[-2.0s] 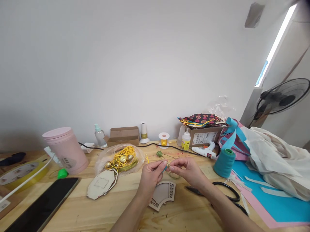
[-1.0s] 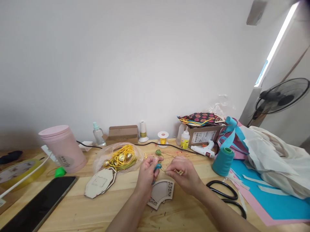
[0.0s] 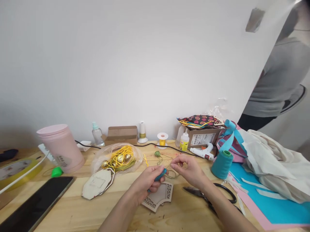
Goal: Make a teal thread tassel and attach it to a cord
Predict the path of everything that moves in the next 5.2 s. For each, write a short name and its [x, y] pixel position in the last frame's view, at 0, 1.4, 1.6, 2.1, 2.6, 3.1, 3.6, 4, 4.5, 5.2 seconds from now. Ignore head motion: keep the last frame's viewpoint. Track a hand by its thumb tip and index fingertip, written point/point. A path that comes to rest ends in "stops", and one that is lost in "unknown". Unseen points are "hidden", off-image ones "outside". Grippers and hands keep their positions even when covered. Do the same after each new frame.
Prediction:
teal thread tassel: [160, 175] [166, 166] [167, 166] [166, 165] [166, 167] [165, 168] [165, 165] hidden hidden hidden

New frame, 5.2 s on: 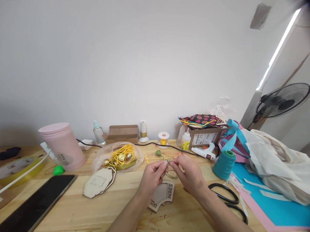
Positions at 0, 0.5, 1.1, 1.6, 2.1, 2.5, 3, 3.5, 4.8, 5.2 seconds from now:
teal thread tassel: hidden hidden hidden hidden [156, 182] [157, 183] [157, 180] [158, 178] [167, 177] [168, 176]
left hand: [167, 161]/[166, 173] [169, 163]/[166, 175] [172, 166]/[168, 178] [168, 163]/[169, 170] [165, 161]/[168, 166] [167, 162]/[167, 170] [167, 162]/[168, 167] [167, 162]/[169, 168] [171, 172]/[174, 183] [171, 172]/[174, 183]
right hand: [172, 163]/[171, 167] [172, 163]/[170, 162] [171, 164]/[172, 170] [172, 160]/[174, 167] [169, 166]/[166, 167] [170, 167]/[167, 168] [170, 167]/[168, 171] [169, 167]/[167, 170] [170, 174]/[166, 171] [171, 172]/[169, 173]

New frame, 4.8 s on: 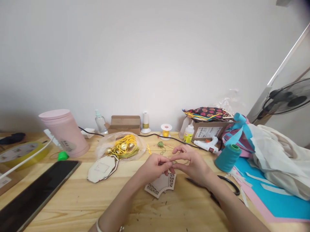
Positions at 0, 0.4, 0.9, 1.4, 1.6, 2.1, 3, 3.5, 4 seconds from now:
teal thread tassel: [169, 167] [171, 166] [167, 167] [160, 174] [159, 175] [166, 161] [157, 168] [162, 162] [165, 164]
left hand: [174, 162]/[176, 173] [174, 162]/[176, 173] [174, 162]/[175, 173] [172, 159]/[172, 170] [172, 160]/[172, 171] [176, 162]/[178, 164] [168, 152]/[170, 158] [174, 158]/[175, 165] [175, 162]/[176, 171]
right hand: [172, 164]/[168, 162] [173, 163]/[172, 163] [176, 157]/[172, 155] [171, 162]/[167, 157] [172, 159]/[170, 161] [173, 157]/[173, 160] [172, 157]/[169, 158] [174, 159]/[172, 161] [176, 157]/[174, 161]

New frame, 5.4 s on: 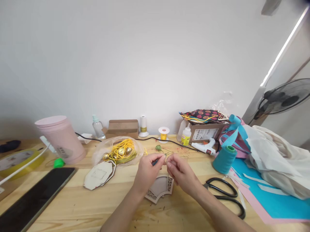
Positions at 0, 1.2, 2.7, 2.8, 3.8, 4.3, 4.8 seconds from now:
thin gold thread: [166, 161] [173, 167] [175, 169] [173, 168] [177, 170] [173, 168] [176, 169]
left hand: [165, 157]/[167, 161] [168, 158]/[170, 163] [168, 161]/[171, 164] [167, 159]/[170, 162] [169, 162]/[173, 163] stops
right hand: [169, 162]/[169, 168] [171, 158]/[167, 159] [171, 158]/[170, 163] [170, 160]/[169, 164] [172, 157]/[172, 159] [168, 162]/[168, 165] [171, 158]/[170, 160]

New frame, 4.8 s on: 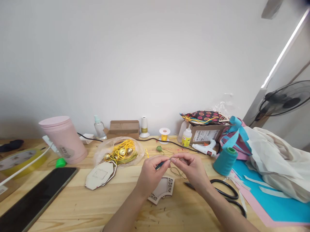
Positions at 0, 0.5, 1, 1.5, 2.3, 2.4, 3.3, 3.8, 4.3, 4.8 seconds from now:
teal thread tassel: [160, 164] [160, 163] [168, 159] [161, 169] [162, 168] [162, 168] [162, 168] [159, 164] [161, 164] [157, 162]
thin gold thread: [176, 170] [177, 170] [177, 170] [175, 170] [180, 172] [181, 173] [180, 172] [171, 160] [179, 174] [169, 158]
left hand: [170, 161]/[173, 163] [169, 161]/[171, 158] [169, 161]/[174, 158] [168, 157]/[169, 158] [171, 164]/[175, 165] [172, 165]/[175, 166] [173, 165]/[177, 166] [167, 160]/[170, 161] [170, 161]/[172, 162] [167, 158]/[168, 157]

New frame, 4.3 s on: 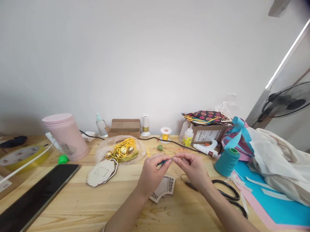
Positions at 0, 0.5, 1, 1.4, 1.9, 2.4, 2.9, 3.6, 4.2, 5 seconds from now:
thin gold thread: [181, 173] [170, 157] [177, 163] [171, 158] [177, 164] [171, 157] [176, 163] [174, 158] [175, 162] [173, 157]
left hand: [171, 160]/[174, 161] [168, 157]/[169, 157] [174, 164]/[176, 167] [169, 160]/[171, 161] [175, 165]/[177, 167] [168, 159]/[170, 159] [174, 165]/[177, 166] [173, 160]/[174, 160] [175, 164]/[176, 165] [174, 159]/[173, 159]
right hand: [173, 158]/[173, 161] [172, 161]/[169, 165] [175, 159]/[171, 165] [173, 164]/[174, 172] [176, 158]/[175, 161] [173, 161]/[170, 164] [176, 158]/[175, 162] [173, 158]/[172, 161] stops

